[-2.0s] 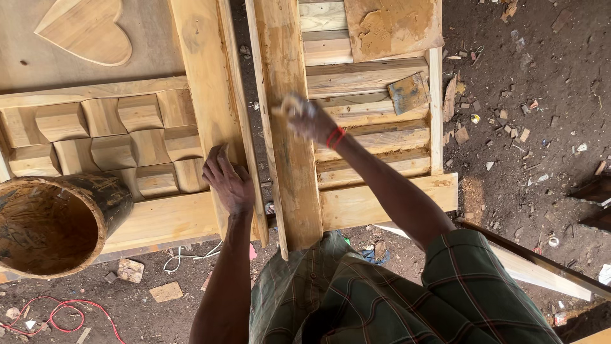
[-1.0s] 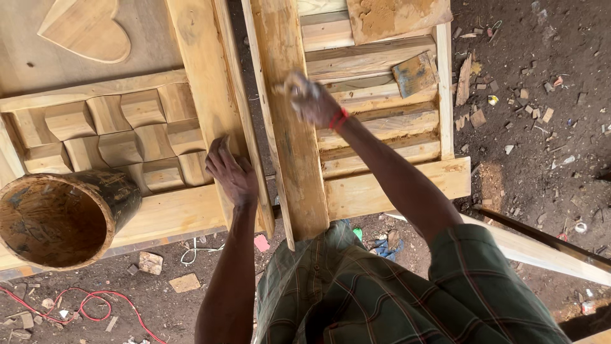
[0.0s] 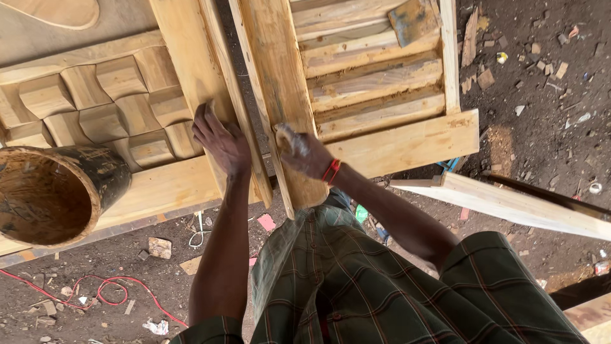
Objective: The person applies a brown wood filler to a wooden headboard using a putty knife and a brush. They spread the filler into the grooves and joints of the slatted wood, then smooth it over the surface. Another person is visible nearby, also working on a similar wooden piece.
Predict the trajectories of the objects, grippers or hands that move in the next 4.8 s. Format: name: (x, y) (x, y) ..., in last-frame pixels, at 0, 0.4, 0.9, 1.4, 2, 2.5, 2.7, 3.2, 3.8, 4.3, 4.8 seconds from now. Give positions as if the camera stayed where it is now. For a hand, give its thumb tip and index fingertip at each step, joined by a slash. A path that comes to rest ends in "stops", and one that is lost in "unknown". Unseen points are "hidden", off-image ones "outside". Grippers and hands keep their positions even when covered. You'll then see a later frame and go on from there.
left hand: (222, 123)/(210, 100) (223, 124)/(209, 101) (226, 125)/(208, 99) (230, 119)/(208, 100) (226, 126)/(206, 100) (225, 126)/(204, 102) (224, 124)/(205, 100) (220, 125)/(205, 99) (216, 121)/(196, 100) (212, 117)/(191, 100) (222, 124)/(205, 99)
right hand: (280, 145)/(278, 127) (280, 154)/(276, 124) (234, 12)/outside (248, 99)/(248, 88) (279, 147)/(274, 139) (283, 139)/(280, 126) (281, 129)/(281, 111) (302, 204)/(296, 185) (294, 203)/(292, 177) (306, 232)/(301, 202) (298, 228)/(295, 215)

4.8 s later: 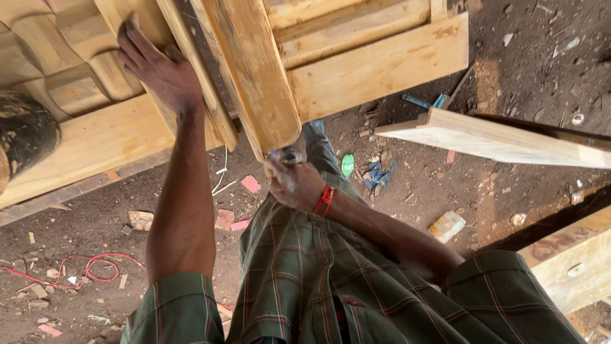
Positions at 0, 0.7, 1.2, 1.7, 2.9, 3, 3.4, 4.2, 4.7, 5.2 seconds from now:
left hand: (164, 55)/(132, 19) (165, 53)/(131, 13) (163, 52)/(134, 12) (164, 55)/(135, 15) (183, 222)/(178, 205) (181, 227)/(176, 209) (177, 209)/(180, 196) (168, 59)/(137, 22) (166, 56)/(135, 27) (195, 62)/(174, 29)
right hand: (274, 175)/(269, 160) outside outside outside (272, 171)/(274, 155) (272, 174)/(274, 153) (277, 185)/(276, 161) outside outside (291, 174)/(290, 166)

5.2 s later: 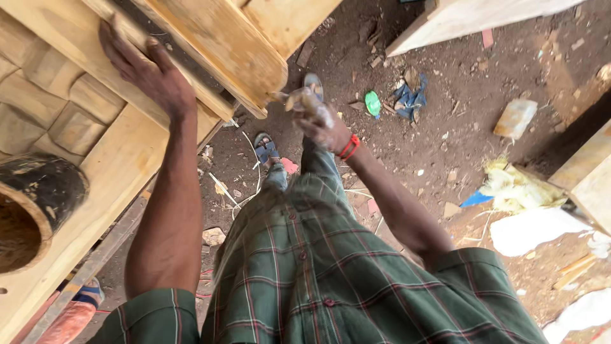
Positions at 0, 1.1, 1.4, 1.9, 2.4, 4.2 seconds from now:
left hand: (144, 39)/(109, 16) (135, 56)/(104, 51) (136, 52)/(105, 45) (140, 48)/(105, 39) (142, 48)/(107, 39) unknown
right hand: (297, 113)/(292, 106) (299, 128)/(296, 113) (285, 111)/(282, 110) (290, 116)/(290, 108) (280, 118)/(280, 111) (300, 127)/(288, 121)

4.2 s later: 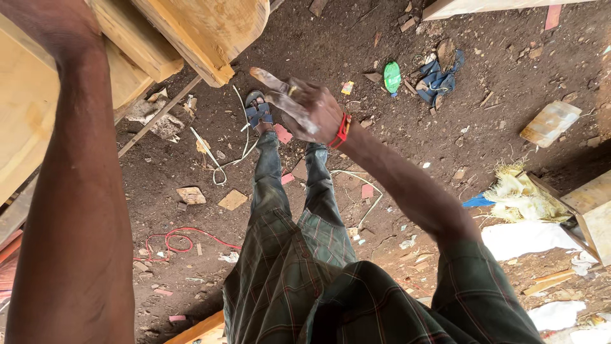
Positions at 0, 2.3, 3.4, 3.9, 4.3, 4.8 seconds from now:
right hand: (288, 103)/(270, 93) (259, 118)/(261, 98) unknown

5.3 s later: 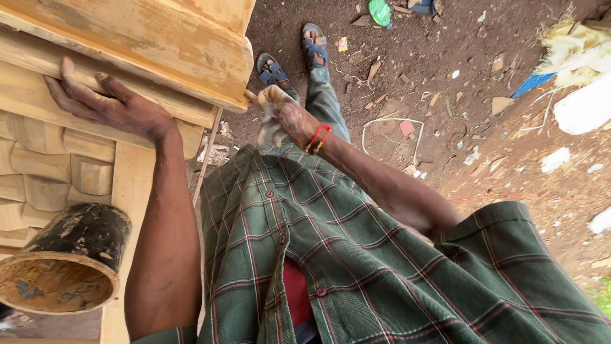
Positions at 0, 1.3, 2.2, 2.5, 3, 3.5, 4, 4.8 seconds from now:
right hand: (264, 106)/(263, 100) (277, 108)/(267, 100) (284, 90)/(284, 83) (272, 97)/(269, 85) (259, 87)/(257, 79) (267, 98)/(263, 88) (265, 97)/(258, 88) (278, 77)/(274, 76)

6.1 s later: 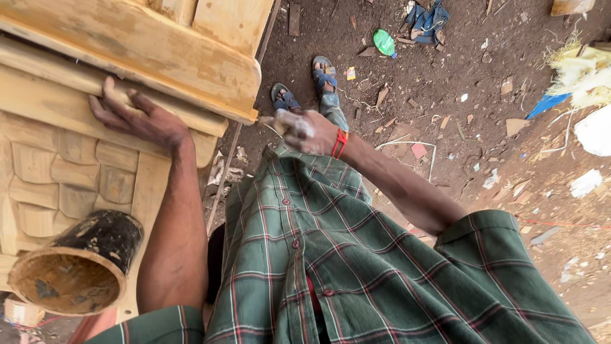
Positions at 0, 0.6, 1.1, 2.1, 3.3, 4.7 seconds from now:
left hand: (127, 92)/(109, 77) (126, 87)/(110, 75) (129, 91)/(111, 77) (118, 83)/(82, 85) (125, 89)/(84, 91) outside/(281, 9)
right hand: (286, 135)/(272, 115) (276, 120)/(273, 111) (268, 109)/(270, 105) outside outside (197, 35)/(193, 58)

